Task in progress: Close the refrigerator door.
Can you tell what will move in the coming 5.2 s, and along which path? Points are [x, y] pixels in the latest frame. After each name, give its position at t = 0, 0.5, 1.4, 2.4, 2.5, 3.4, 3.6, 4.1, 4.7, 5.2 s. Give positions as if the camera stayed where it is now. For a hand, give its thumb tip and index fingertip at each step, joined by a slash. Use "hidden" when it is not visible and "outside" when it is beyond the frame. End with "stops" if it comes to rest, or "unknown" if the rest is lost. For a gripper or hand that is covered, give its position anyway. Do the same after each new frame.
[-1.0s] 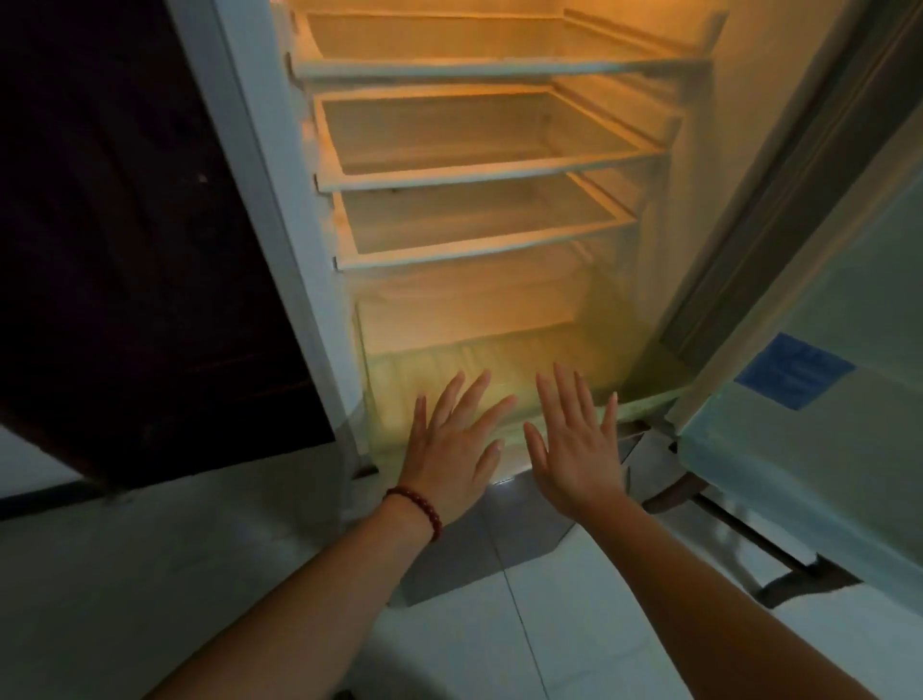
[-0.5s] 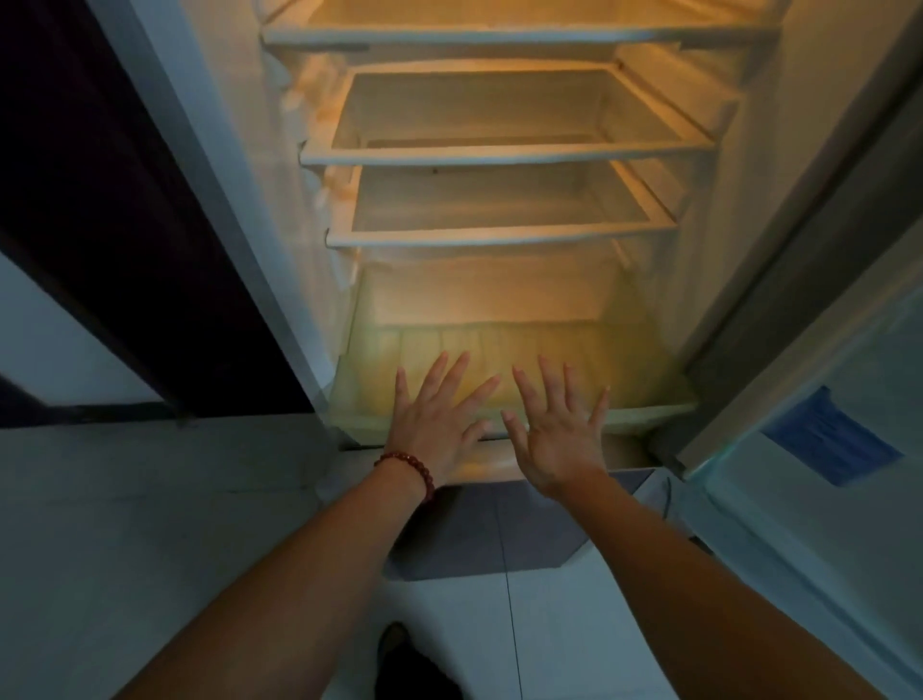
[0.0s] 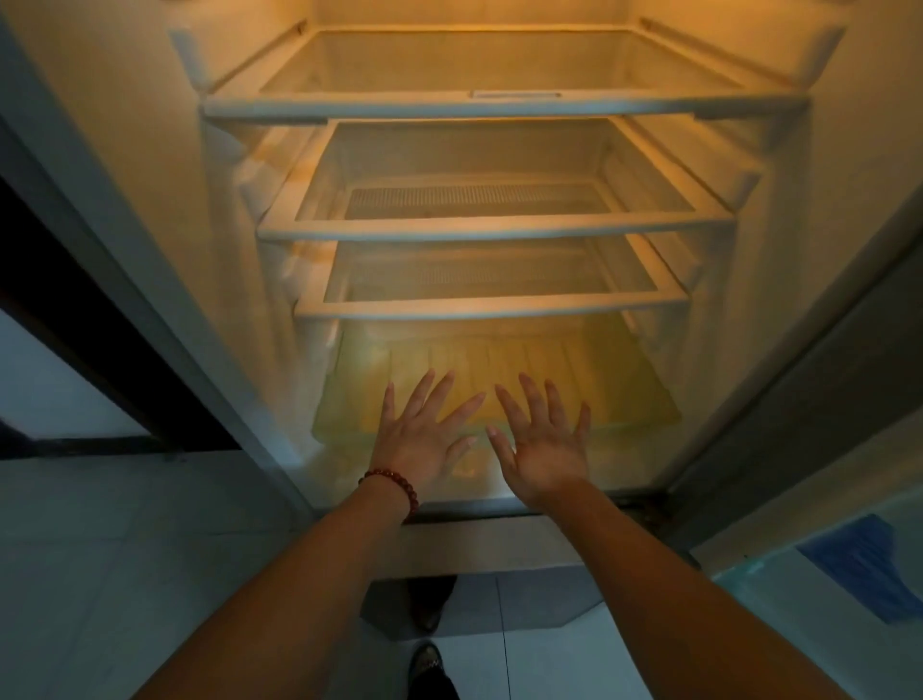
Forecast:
translucent yellow-green crisper drawer: [493, 372] [489, 336] [491, 382] stops
left hand: [473, 431]/[480, 385] [468, 390]/[474, 348] [465, 448]/[473, 387] outside/[408, 641] outside unknown
right hand: [491, 424]/[499, 382] [485, 375]/[493, 363] [497, 424]/[517, 372] [454, 655]/[465, 552] outside/[464, 606] unknown

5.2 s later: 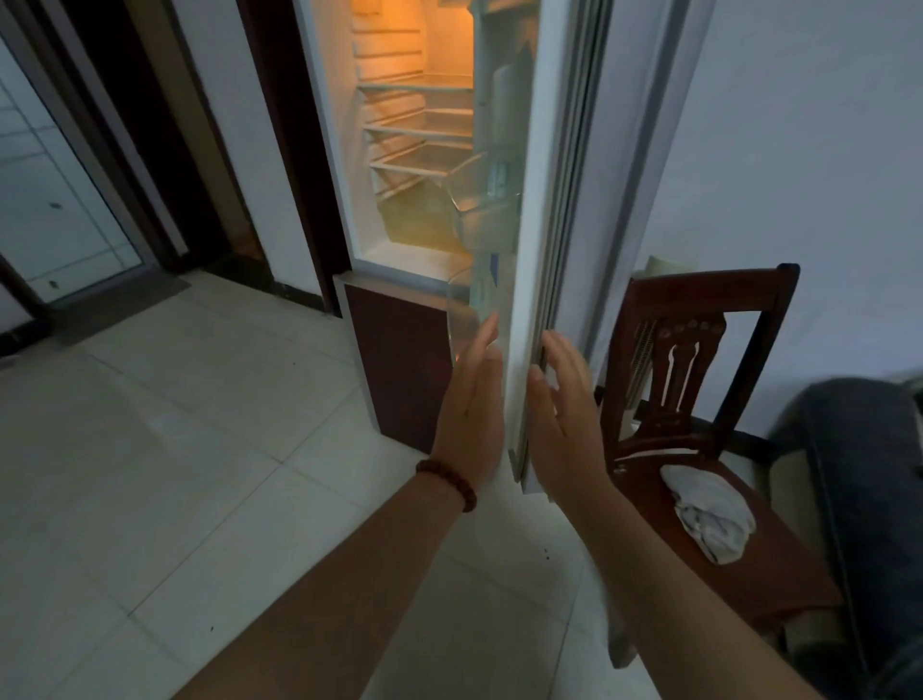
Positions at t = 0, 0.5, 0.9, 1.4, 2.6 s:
maroon refrigerator door with clear inner racks: [562, 231] [562, 231] [570, 234] [542, 245] [317, 161]
left hand: [502, 343]/[507, 307] [564, 345]/[564, 311] [568, 345]/[564, 315] [515, 355]/[518, 321] [183, 260]/[198, 242]
right hand: [529, 365]/[537, 332] [591, 375]/[597, 337] [595, 372]/[601, 335] [553, 374]/[560, 337] [220, 274]/[230, 247]

